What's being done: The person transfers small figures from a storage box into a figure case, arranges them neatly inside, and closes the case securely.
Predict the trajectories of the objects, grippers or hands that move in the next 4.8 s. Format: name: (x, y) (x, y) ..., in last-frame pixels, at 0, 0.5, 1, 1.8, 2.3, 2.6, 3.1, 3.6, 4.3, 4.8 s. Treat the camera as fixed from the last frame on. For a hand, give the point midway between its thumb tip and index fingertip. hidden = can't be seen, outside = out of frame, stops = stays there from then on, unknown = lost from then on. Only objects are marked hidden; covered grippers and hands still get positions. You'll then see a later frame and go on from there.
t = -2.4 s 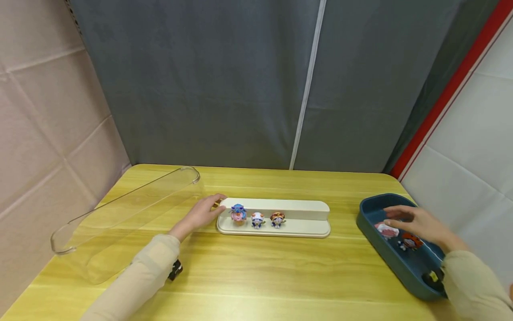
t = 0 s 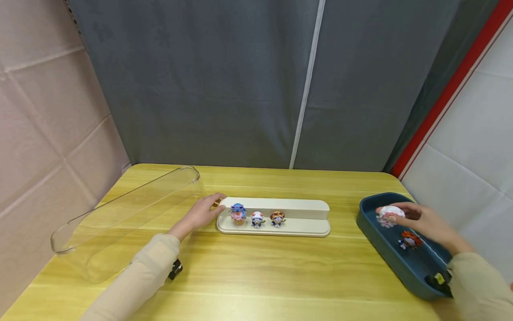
pink figure with white hat: (389, 215) (389, 203) (376, 198) (342, 207) (323, 214) (313, 218) (303, 219) stops
right hand: (394, 213) (397, 202) (381, 197) (344, 205) (325, 214) (314, 217) (304, 218) stops

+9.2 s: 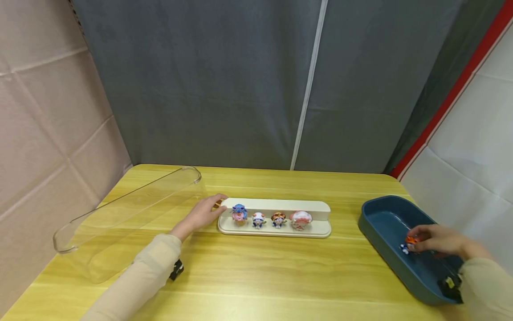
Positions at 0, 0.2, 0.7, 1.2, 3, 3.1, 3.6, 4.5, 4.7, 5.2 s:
orange-haired figure in blue outfit: (410, 243) (409, 244) (404, 230) (392, 210) (328, 215) (325, 218) (321, 222) stops
right hand: (414, 244) (413, 246) (407, 229) (393, 209) (327, 217) (325, 219) (321, 224) (319, 221) (320, 220) (330, 217)

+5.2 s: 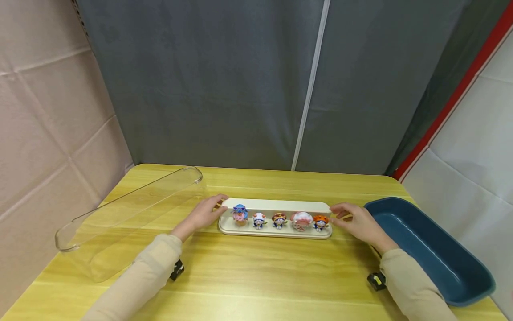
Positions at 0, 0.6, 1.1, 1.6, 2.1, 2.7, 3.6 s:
left hand: (227, 204) (217, 195) (183, 184) (155, 195) stops
right hand: (331, 218) (335, 221) (330, 234) stops

